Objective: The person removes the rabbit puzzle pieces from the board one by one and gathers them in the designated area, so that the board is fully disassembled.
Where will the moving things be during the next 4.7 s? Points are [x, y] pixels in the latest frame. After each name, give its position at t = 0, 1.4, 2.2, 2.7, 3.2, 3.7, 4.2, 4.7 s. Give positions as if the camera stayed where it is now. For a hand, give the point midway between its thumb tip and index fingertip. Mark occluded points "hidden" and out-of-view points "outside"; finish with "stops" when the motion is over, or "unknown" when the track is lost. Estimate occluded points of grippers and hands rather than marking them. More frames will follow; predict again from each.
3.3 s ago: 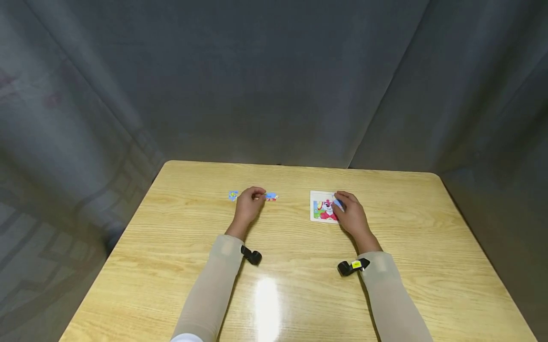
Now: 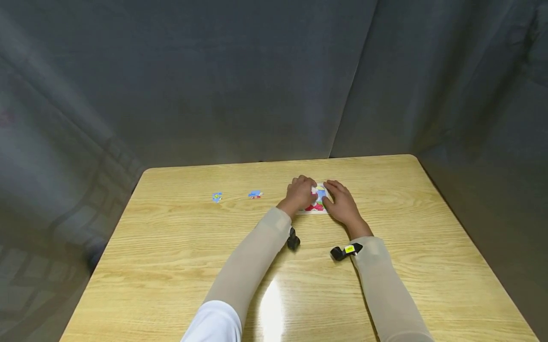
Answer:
blue and pale yellow puzzle piece: [321, 192] [321, 192] [321, 191] [321, 191] [318, 190] [300, 188] [287, 193] [288, 194]
left hand: [321, 191] [320, 191] [321, 189] [323, 188] [320, 188] [302, 187] [289, 191] [289, 194]

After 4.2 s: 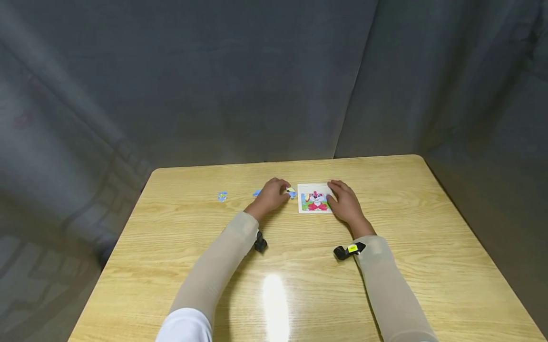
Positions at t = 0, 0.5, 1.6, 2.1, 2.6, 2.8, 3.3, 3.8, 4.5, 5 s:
left hand: [293, 191] [293, 194] [293, 194] [293, 194] [295, 190] [299, 190] [312, 200] [315, 205] stops
right hand: [333, 189] [333, 189] [333, 189] [333, 190] [333, 189] [332, 190] [333, 190] [333, 192] [326, 199] [326, 199]

